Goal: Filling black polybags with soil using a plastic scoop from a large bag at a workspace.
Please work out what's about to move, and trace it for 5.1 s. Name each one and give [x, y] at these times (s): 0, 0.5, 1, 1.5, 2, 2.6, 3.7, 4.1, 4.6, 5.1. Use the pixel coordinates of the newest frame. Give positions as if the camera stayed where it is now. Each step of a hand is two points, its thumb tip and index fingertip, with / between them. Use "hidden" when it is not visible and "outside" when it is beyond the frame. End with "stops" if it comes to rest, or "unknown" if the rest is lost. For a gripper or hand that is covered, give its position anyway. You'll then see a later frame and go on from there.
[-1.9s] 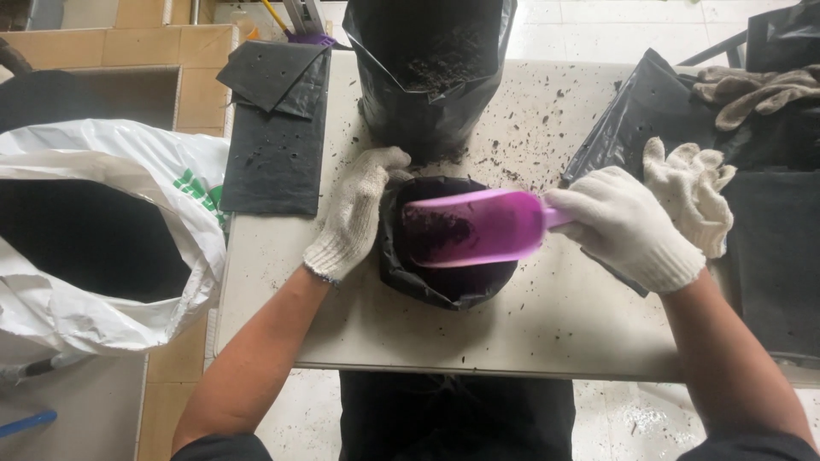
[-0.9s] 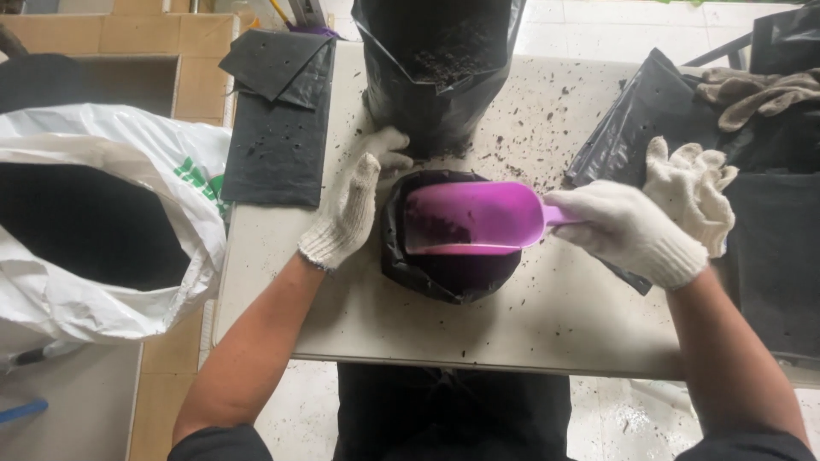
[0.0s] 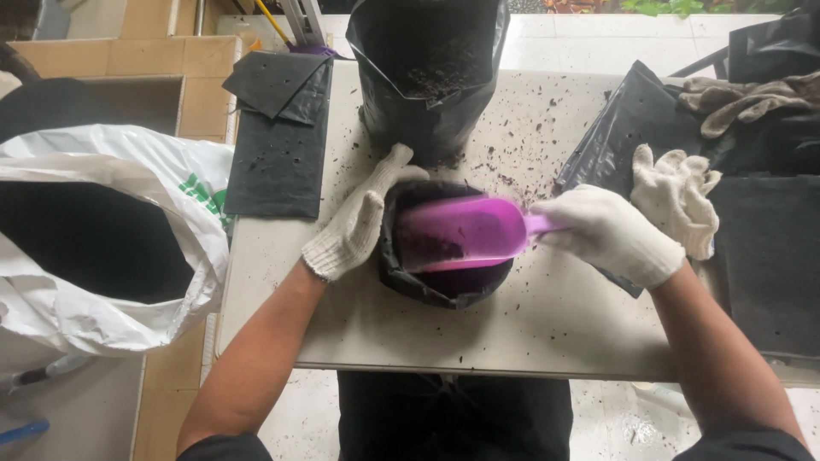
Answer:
purple plastic scoop: [474, 232] [498, 204] [486, 214] [475, 224] [474, 225] [478, 227] [482, 211] [476, 214] [477, 216] [471, 226]
left hand: [390, 192]/[406, 156] [371, 201]/[406, 142] [361, 190]/[409, 144] [360, 184]/[411, 148] [386, 190]/[416, 160] [377, 199]/[418, 146] [373, 186]/[420, 153] [375, 188]/[423, 155] [367, 190]/[419, 153] [397, 189]/[417, 159]
right hand: [537, 238]/[528, 209] [552, 223]/[558, 229] [549, 223]/[560, 221] [534, 233]/[536, 223] [541, 238]/[536, 216] [542, 235]/[539, 210] [544, 226]/[528, 199] [537, 229]/[531, 202] [536, 225]/[533, 196] [539, 236]/[534, 204]

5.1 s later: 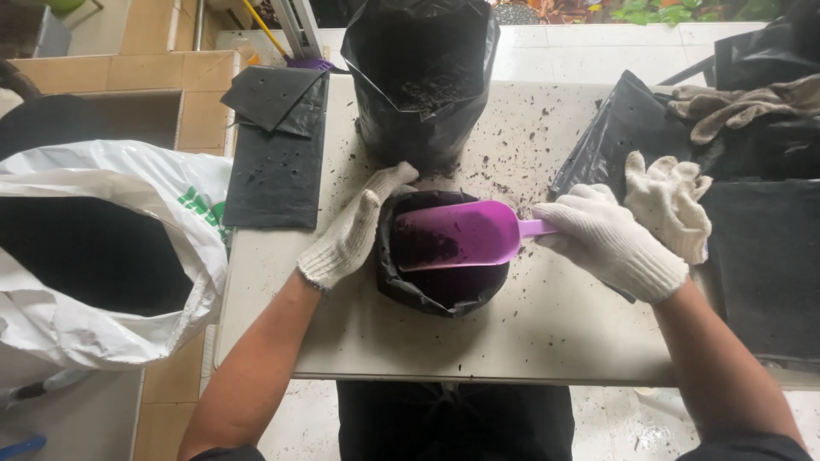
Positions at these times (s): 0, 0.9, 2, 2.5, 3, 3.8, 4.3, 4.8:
purple plastic scoop: [468, 234] [509, 220] [483, 231] [472, 239] [473, 236] [501, 208] [482, 225] [478, 240]
left hand: [394, 199]/[413, 169] [363, 196]/[415, 165] [362, 196]/[414, 168] [360, 191]/[413, 167] [356, 191]/[415, 170] [354, 188]/[417, 175] [368, 207]/[411, 161] [374, 206]/[389, 146]
right hand: [536, 242]/[529, 212] [562, 223]/[556, 212] [556, 217]/[537, 213] [537, 229]/[535, 219] [533, 246]/[527, 233] [554, 228]/[533, 218] [553, 234]/[538, 210] [546, 238]/[526, 211]

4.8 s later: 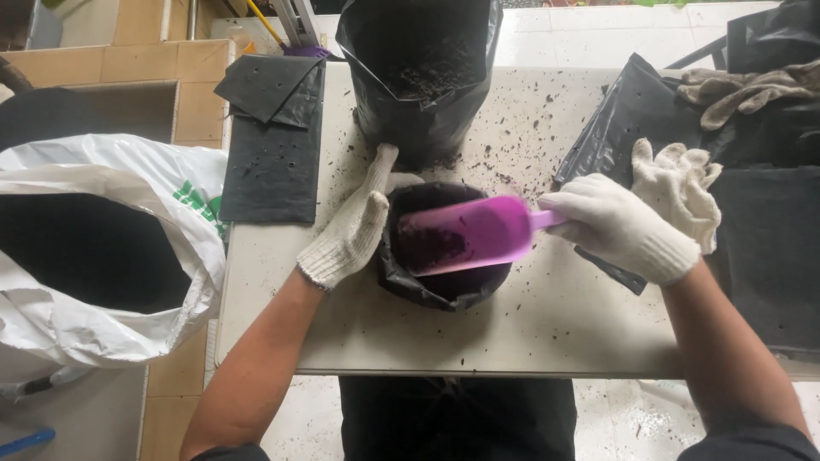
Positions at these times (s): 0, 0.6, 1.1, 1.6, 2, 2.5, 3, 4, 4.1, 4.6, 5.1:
purple plastic scoop: [478, 234] [478, 229] [518, 199] [487, 212] [517, 198] [480, 222] [475, 223] [464, 220] [465, 222] [534, 206] [520, 208]
left hand: [369, 202]/[385, 139] [367, 203]/[401, 147] [367, 203]/[406, 156] [375, 186]/[410, 168] [370, 179]/[415, 166] [374, 201]/[409, 173] [410, 180]/[418, 178] [381, 181]/[408, 160] [389, 178]/[405, 160] [417, 198]/[412, 175] [398, 213]/[391, 200]
right hand: [547, 231]/[527, 204] [546, 224]/[540, 211] [576, 219]/[546, 192] [562, 224]/[540, 190] [554, 229]/[540, 204] [548, 214]/[535, 200] [547, 201]/[548, 194] [517, 231]/[512, 192] [511, 231]/[504, 196] [579, 247]/[583, 224] [563, 270]/[569, 233]

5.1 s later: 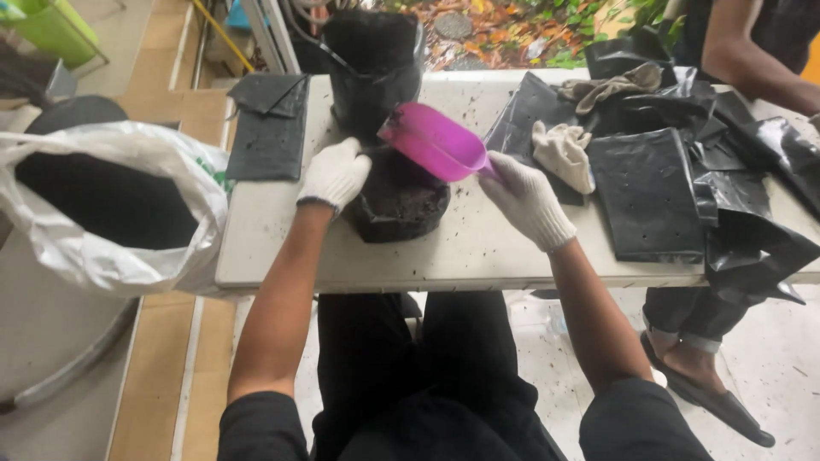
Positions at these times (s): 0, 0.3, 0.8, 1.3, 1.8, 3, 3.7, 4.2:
purple plastic scoop: [441, 143] [437, 153] [413, 195] [411, 193] [412, 191] [396, 186] [313, 154] [154, 210]
left hand: [362, 165]/[358, 164] [361, 166]/[361, 159] [358, 163]/[363, 158] [366, 158]/[362, 156] [327, 167]/[351, 147] [327, 169]/[348, 145] [291, 221]/[273, 201] [252, 252]/[190, 248]
right hand: [474, 187]/[474, 159] [471, 189]/[473, 160] [452, 212]/[442, 183] [450, 212]/[437, 184] [455, 206]/[446, 196] [437, 207]/[435, 198] [351, 163]/[369, 162] [178, 219]/[177, 221]

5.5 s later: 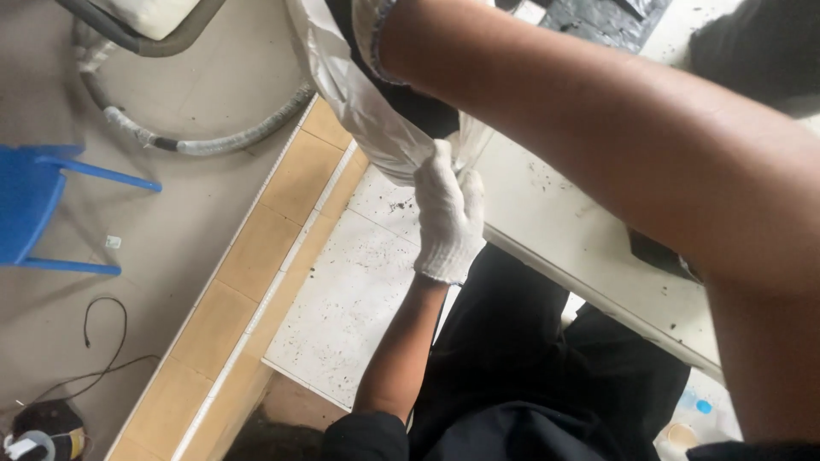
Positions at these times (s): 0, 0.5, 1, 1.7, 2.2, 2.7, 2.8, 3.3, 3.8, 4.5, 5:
purple plastic scoop: hidden hidden [471, 51] [466, 46] [449, 50] [434, 53] [431, 48] [404, 14] [579, 142] [591, 144] [591, 144]
large white soil sack: [391, 90] [390, 70] [390, 66] [389, 66] [398, 67] [378, 62] [375, 57] [373, 54] [385, 36] [381, 33] [374, 1]
left hand: [473, 172]/[443, 138] [476, 174]/[468, 144] [461, 104]/[458, 124] [437, 160]/[439, 175] [417, 88]/[413, 92] [441, 167]/[448, 194] [432, 165]/[432, 201] [336, 88]/[292, 90] [345, 73]/[281, 53] outside outside

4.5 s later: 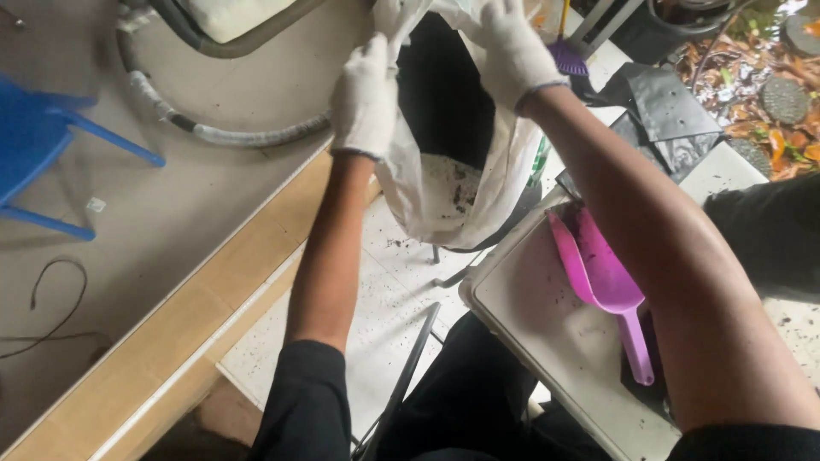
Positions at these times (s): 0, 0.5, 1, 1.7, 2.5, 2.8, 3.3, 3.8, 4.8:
large white soil sack: [448, 122] [455, 105] [451, 108] [447, 104] [445, 117] [458, 123] [454, 128] [457, 127] [447, 114]
left hand: [389, 61]/[388, 57] [352, 29]/[338, 29] [393, 25]/[389, 37] [404, 171]/[406, 167] [440, 218]/[461, 170] [425, 166]/[438, 175] [452, 216]/[444, 204] [465, 206]/[468, 210] [464, 178]/[443, 164]
right hand: [498, 60]/[496, 38] [522, 10]/[531, 14] [524, 17]/[521, 10] [507, 158]/[509, 159] [527, 130]/[488, 121] [572, 98]/[532, 58] [531, 147]/[532, 148] [530, 185]/[530, 183] [503, 147]/[505, 100]

